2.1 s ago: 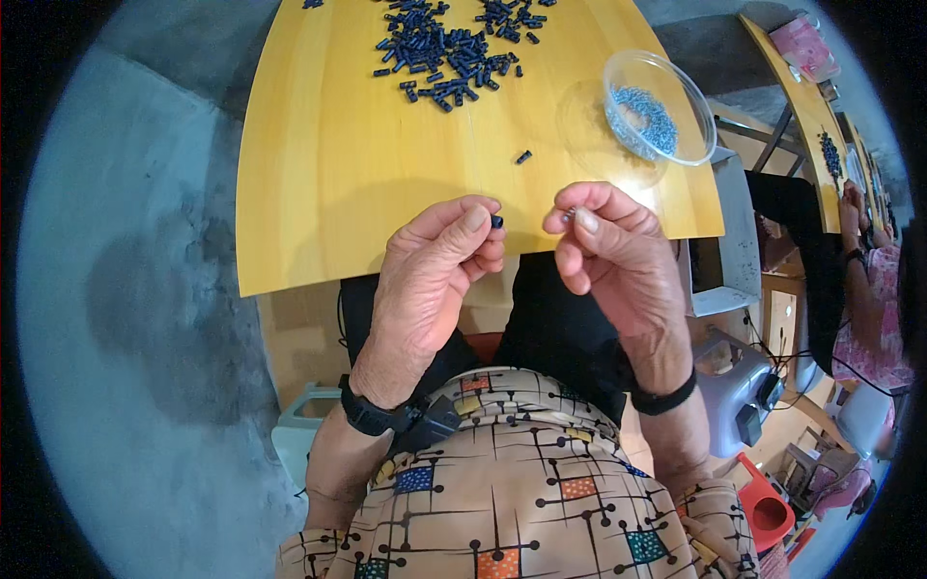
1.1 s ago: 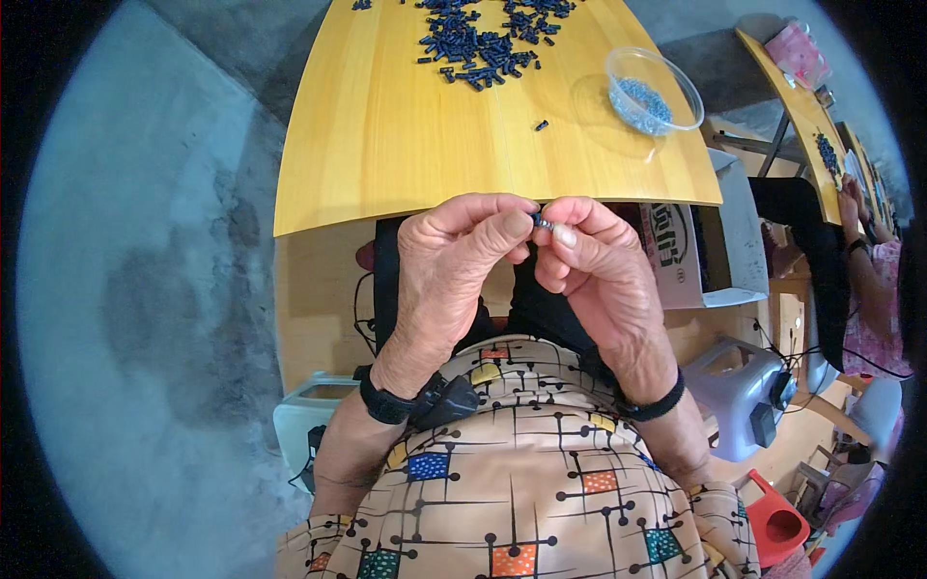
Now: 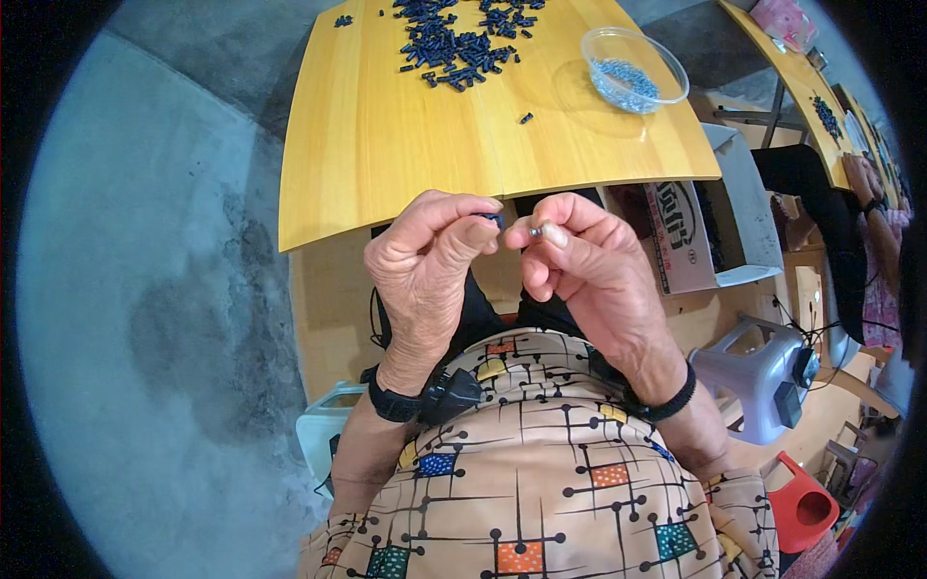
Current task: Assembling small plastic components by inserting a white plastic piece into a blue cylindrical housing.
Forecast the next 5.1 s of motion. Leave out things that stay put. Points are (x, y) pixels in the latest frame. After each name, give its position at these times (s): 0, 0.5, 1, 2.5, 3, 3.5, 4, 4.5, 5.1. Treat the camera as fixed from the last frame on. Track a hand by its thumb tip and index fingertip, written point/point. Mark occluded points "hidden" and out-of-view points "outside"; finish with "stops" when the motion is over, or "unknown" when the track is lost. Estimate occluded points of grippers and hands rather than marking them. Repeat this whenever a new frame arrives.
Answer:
dark blue plastic housing: (491, 219) (503, 222) (523, 244) (526, 242) (527, 243) (517, 250) (502, 254) (484, 232) (486, 199)
small silvery spring: (536, 232) (535, 238) (535, 244) (530, 241) (531, 242) (523, 249) (514, 256) (494, 237) (483, 182)
left hand: (499, 230)/(490, 212) (485, 215)/(498, 207) (511, 241)/(515, 226) (514, 239)/(518, 229) (518, 237)/(519, 229) (532, 258)/(516, 241) (531, 272)/(511, 237) (481, 232)/(485, 225) (483, 202)/(486, 198)
right hand: (552, 225)/(536, 227) (560, 226)/(549, 224) (555, 232)/(543, 231) (548, 224)/(537, 224) (547, 226)/(536, 225) (535, 237)/(528, 226) (520, 241)/(504, 224) (510, 223)/(488, 217) (489, 192)/(483, 190)

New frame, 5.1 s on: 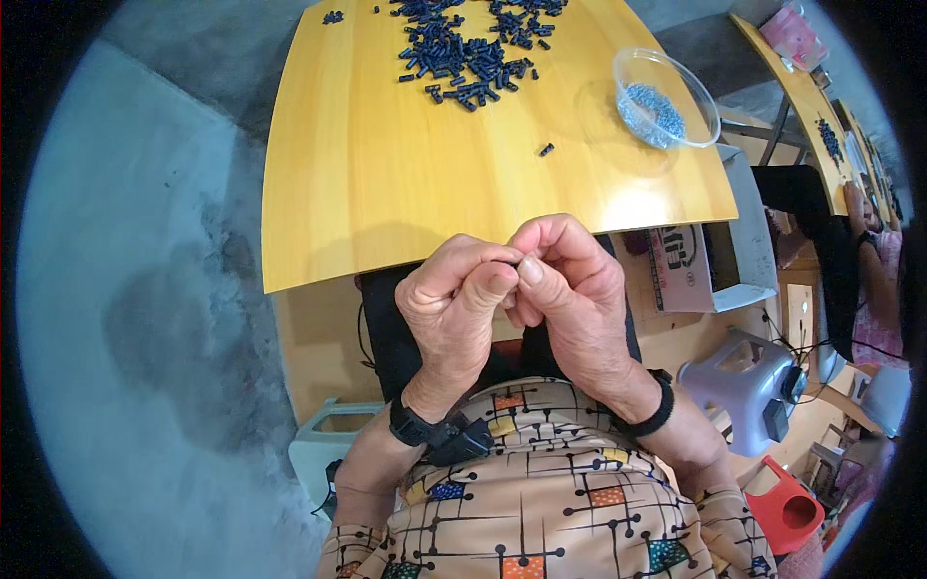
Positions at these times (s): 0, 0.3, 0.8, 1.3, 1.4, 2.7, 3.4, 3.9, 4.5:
dark blue plastic housing: (514, 265) (501, 211) (482, 217) (474, 243) (477, 251) (490, 284) (503, 307) (516, 310) (544, 312)
small silvery spring: (512, 245) (504, 214) (485, 218) (478, 245) (481, 253) hidden hidden hidden hidden
small dark blue plastic insert: (546, 149) (546, 149) (530, 188) (503, 252) (502, 262) (515, 300) (521, 320) (533, 319) (557, 334)
left hand: (513, 272)/(513, 261) (480, 210)/(502, 209) (461, 209)/(486, 208) (458, 238)/(473, 228) (462, 248)/(477, 237) (497, 293)/(499, 273) (523, 318)/(505, 296) (526, 321)/(527, 292) (544, 319)/(490, 206)
right hand: (521, 261)/(511, 253) (530, 190)/(524, 179) (559, 147)/(554, 137) (511, 259)/(510, 235) (509, 274)/(509, 248) (523, 309)/(530, 289) (529, 328)/(539, 318) (540, 324)/(547, 287) (539, 355)/(549, 268)

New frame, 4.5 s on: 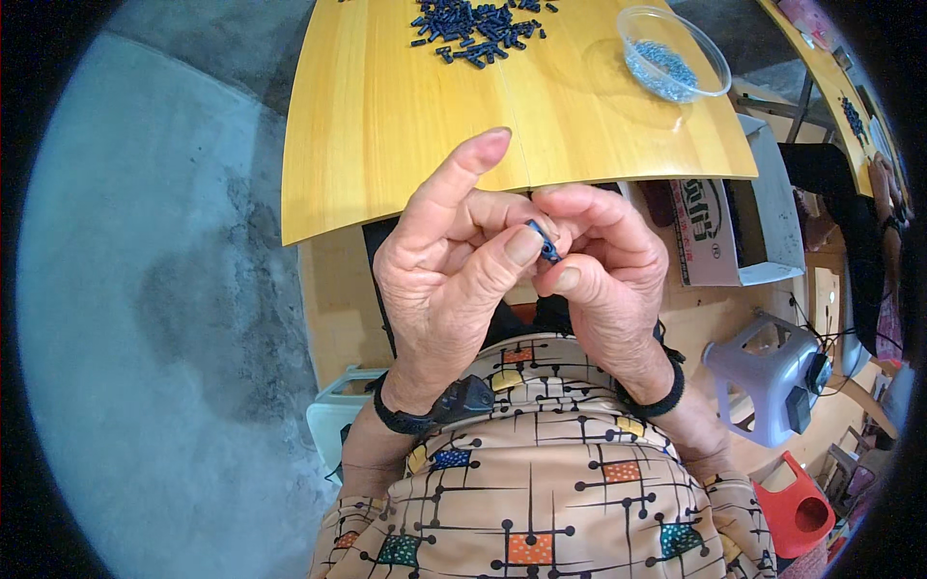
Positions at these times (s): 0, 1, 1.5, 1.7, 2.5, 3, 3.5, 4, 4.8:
dark blue plastic housing: (537, 232) (561, 229) (575, 243) (575, 242) (573, 236) (594, 266) (616, 296) (560, 221) (801, 184)
small dark blue plastic insert: (550, 253) (569, 247) (577, 249) (579, 252) (587, 264) (605, 298) (622, 318) (569, 230) (801, 187)
left hand: (533, 233)/(481, 131) (550, 221)/(510, 136) (566, 225)/(581, 222) (573, 239)/(582, 248) (551, 238)/(571, 243) (578, 271)/(594, 243) (600, 327)/(604, 283) (546, 233)/(561, 225) (607, 150)/(600, 137)
right hand: (534, 279)/(542, 189) (561, 272)/(550, 206) (562, 261)/(560, 200) (573, 274)/(564, 207) (595, 294)/(561, 193) (594, 374)/(556, 226) (608, 396)/(562, 283) (551, 243)/(533, 224) (796, 193)/(794, 165)

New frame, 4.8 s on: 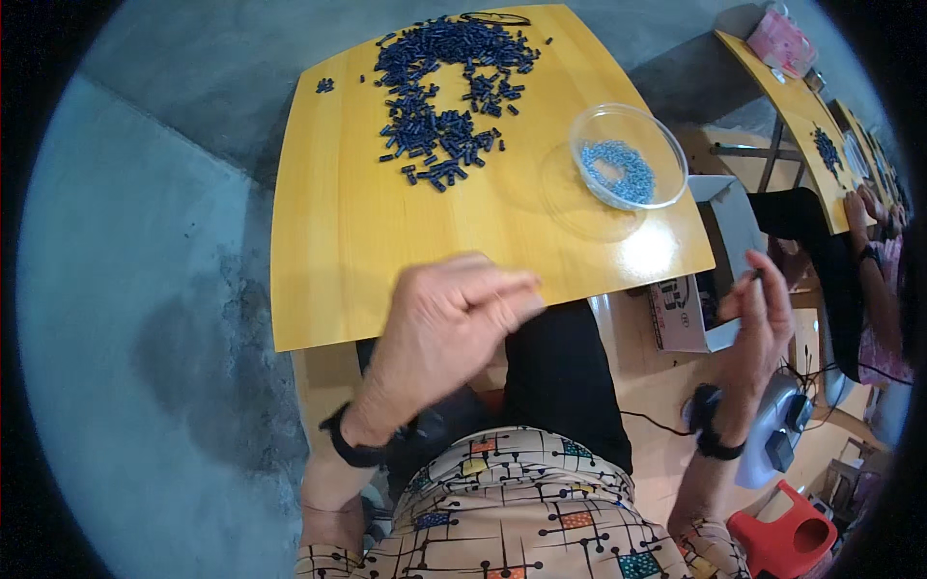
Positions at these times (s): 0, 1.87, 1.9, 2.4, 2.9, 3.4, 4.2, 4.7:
dark blue plastic housing: hidden hidden hidden hidden hidden hidden (423, 189) (402, 290)
left hand: (540, 309)/(538, 288) (485, 135)/(480, 131) (485, 134)/(480, 131) (471, 135)/(468, 131) (437, 208)/(434, 202) (436, 210)/(433, 203) (414, 194)/(418, 186) (399, 293)/(406, 282)
right hand: (749, 284)/(750, 254) (579, 247)/(578, 236) (578, 248)/(578, 236) (576, 245)/(574, 234) (578, 247)/(574, 235) (581, 243)/(578, 233) (589, 251)/(588, 239) (642, 162)/(642, 160)

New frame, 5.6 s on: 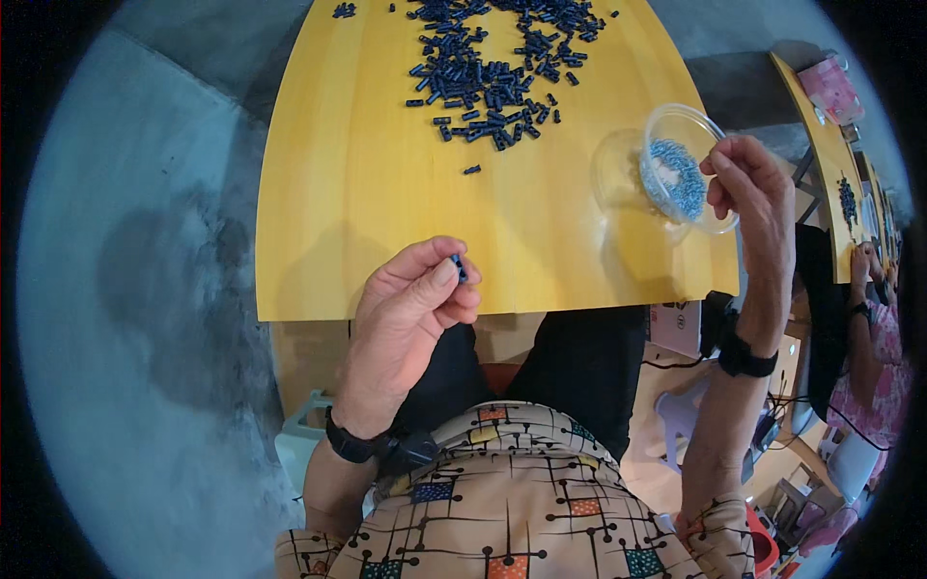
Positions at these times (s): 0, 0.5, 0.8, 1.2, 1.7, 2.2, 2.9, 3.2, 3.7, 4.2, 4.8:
dark blue plastic housing: (458, 268) (486, 305) (523, 379) (528, 448) (517, 463) (518, 459) (512, 458) (510, 454) (516, 460) (521, 458) (523, 446)
small silvery spring: hidden (633, 280) (604, 370) (583, 456) (582, 467) (550, 476) (558, 469) (558, 467) (561, 458) (545, 460) (536, 444)
left hand: (439, 267)/(457, 248) (465, 306)/(484, 290) (497, 383)/(514, 353) (509, 462)/(525, 423) (499, 476)/(521, 434) (507, 472)/(513, 430) (494, 470)/(500, 429) (495, 466)/(500, 425) (502, 473)/(510, 440) (505, 465)/(508, 447) (513, 451)/(515, 440)
right hand: (716, 155)/(709, 156) (654, 273)/(634, 262) (629, 364)/(607, 358) (610, 453)/(585, 445) (611, 470)/(587, 457) (572, 487)/(559, 461) (575, 475)/(550, 451) (580, 471)/(553, 451) (584, 468)/(564, 443) (564, 472)/(553, 446) (554, 456)/(545, 433)

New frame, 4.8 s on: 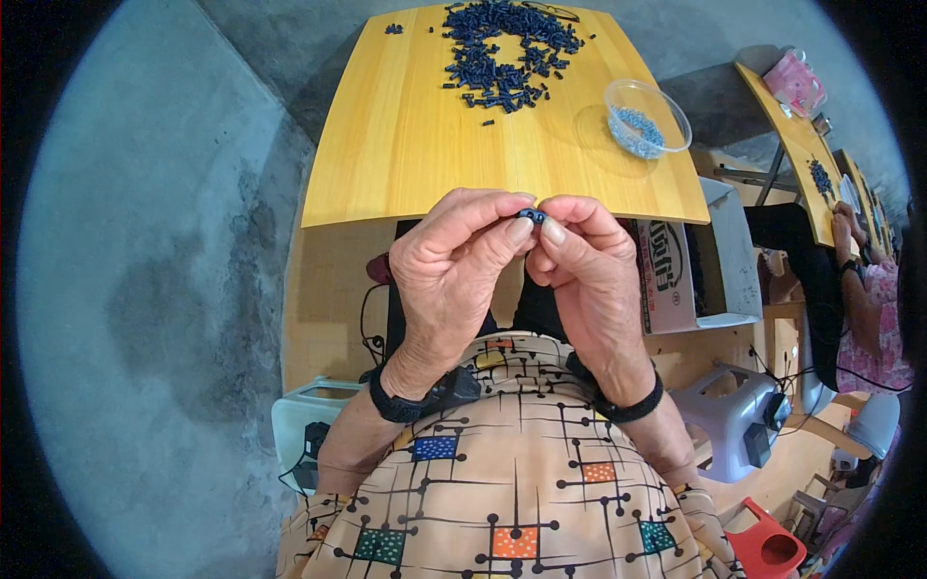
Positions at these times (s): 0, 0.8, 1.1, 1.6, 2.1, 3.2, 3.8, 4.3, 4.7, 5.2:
small dark blue plastic insert: (488, 122) (488, 122) (488, 122) (488, 122) hidden (489, 231) (501, 237) (510, 245) (513, 249) (514, 255)
dark blue plastic housing: (529, 216) (520, 226) (514, 224) (445, 208) (430, 208) (468, 223) (481, 229) (494, 238) (500, 243) (501, 246)
small silvery spring: (539, 217) (527, 229) (519, 224) (450, 208) (435, 207) (473, 225) (486, 231) (497, 240) (501, 244) (503, 248)
left hand: (521, 227)/(522, 205) (500, 222)/(511, 210) (501, 225)/(509, 214) (425, 209)/(439, 202) (408, 208)/(423, 199) (444, 216)/(459, 208) (463, 222)/(472, 213) (481, 232)/(484, 222) (489, 241)/(491, 225) (495, 244)/(493, 232)
right hand: (554, 224)/(545, 210) (543, 225)/(530, 218) (525, 217)/(520, 217) (505, 130)/(503, 124) (505, 119)/(507, 118) (489, 237)/(491, 220) (503, 242)/(504, 224) (513, 248)/(521, 234) (515, 252)/(523, 242) (515, 261)/(525, 252)

